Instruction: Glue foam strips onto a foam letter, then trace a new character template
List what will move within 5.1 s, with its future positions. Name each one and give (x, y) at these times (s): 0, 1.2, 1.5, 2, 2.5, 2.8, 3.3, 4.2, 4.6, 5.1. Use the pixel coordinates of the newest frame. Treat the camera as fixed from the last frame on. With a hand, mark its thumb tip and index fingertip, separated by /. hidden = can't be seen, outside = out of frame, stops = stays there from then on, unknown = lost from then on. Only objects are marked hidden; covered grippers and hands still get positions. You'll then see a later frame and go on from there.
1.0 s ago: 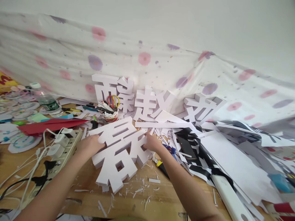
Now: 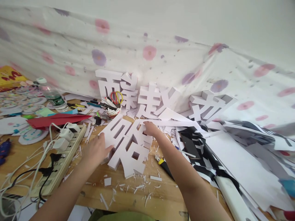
blue hot glue gun: (173, 149) (173, 149) (173, 149) (173, 149) (174, 149) (172, 149) (181, 152) (160, 174) stops
left hand: (112, 144)/(105, 137) (141, 158)/(138, 140) (139, 158)/(138, 140) (140, 157)/(135, 142) (140, 158)/(138, 145) (131, 173)/(137, 150) (142, 167)/(143, 150) (143, 152)/(146, 146) stops
right hand: (146, 131)/(144, 125) (145, 159)/(143, 149) (144, 160)/(143, 151) (161, 157)/(163, 157) (171, 151)/(176, 146) (169, 151)/(171, 155) (176, 157)/(173, 155) (158, 178)/(160, 178) (155, 178)/(158, 178) (156, 178)/(161, 180)

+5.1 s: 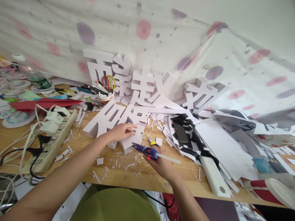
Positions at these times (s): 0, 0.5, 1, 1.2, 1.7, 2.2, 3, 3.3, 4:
blue hot glue gun: (147, 151) (148, 153) (146, 151) (147, 152) (142, 155) (146, 153) (149, 154) (146, 154) (152, 155)
right hand: (145, 156)/(150, 158) (145, 156)/(150, 158) (143, 155)/(148, 157) (145, 156)/(149, 159) (141, 159)/(146, 161) (144, 156)/(148, 158) (146, 156)/(151, 159) (144, 156)/(148, 158) (150, 158)/(154, 161)

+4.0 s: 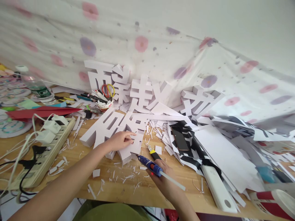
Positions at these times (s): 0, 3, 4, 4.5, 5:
blue hot glue gun: (151, 166) (151, 150) hidden (155, 147) (154, 145)
left hand: (132, 141)/(137, 136) (128, 145)/(133, 140) stops
right hand: (148, 169)/(154, 172) (150, 154)/(150, 153) unknown

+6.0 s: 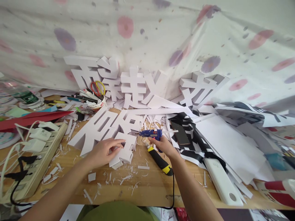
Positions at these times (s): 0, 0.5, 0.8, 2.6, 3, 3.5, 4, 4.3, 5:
blue hot glue gun: (145, 137) (141, 133) (141, 133) (160, 137) stops
left hand: (119, 148)/(126, 141) (118, 149)/(126, 142) (118, 149)/(125, 143) (134, 140)/(133, 130) stops

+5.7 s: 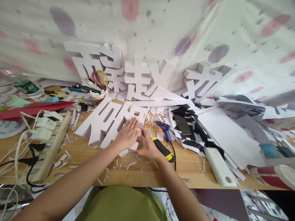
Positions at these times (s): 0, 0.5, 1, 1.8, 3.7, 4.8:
white foam character 磊: (114, 122) (114, 122) (114, 122) (114, 122) (120, 129) (110, 124)
left hand: (139, 130)/(138, 120) (138, 129)/(136, 119) (131, 112)/(127, 101) (134, 118)/(130, 105) (100, 121)/(99, 122) unknown
right hand: (133, 151)/(139, 128) (145, 121)/(144, 115) (143, 122)/(140, 115) (142, 123)/(141, 115) (151, 150)/(147, 142) (144, 117)/(138, 109)

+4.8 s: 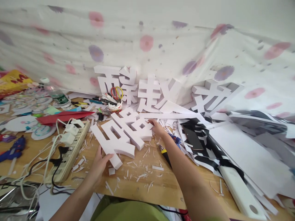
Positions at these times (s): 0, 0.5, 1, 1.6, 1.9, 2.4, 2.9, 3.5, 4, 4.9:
blue hot glue gun: (175, 139) (175, 139) (175, 139) (175, 141) (174, 139) (161, 144) (157, 144) (155, 142) (155, 142) (162, 143)
right hand: (154, 129)/(148, 121) (139, 149)/(143, 141) (139, 146)/(142, 142) (175, 149)/(180, 151) (171, 143)/(174, 144) (159, 149)/(160, 146) (156, 148)/(156, 145) (153, 146)/(153, 142) (153, 146)/(153, 143) (161, 147)/(159, 146)

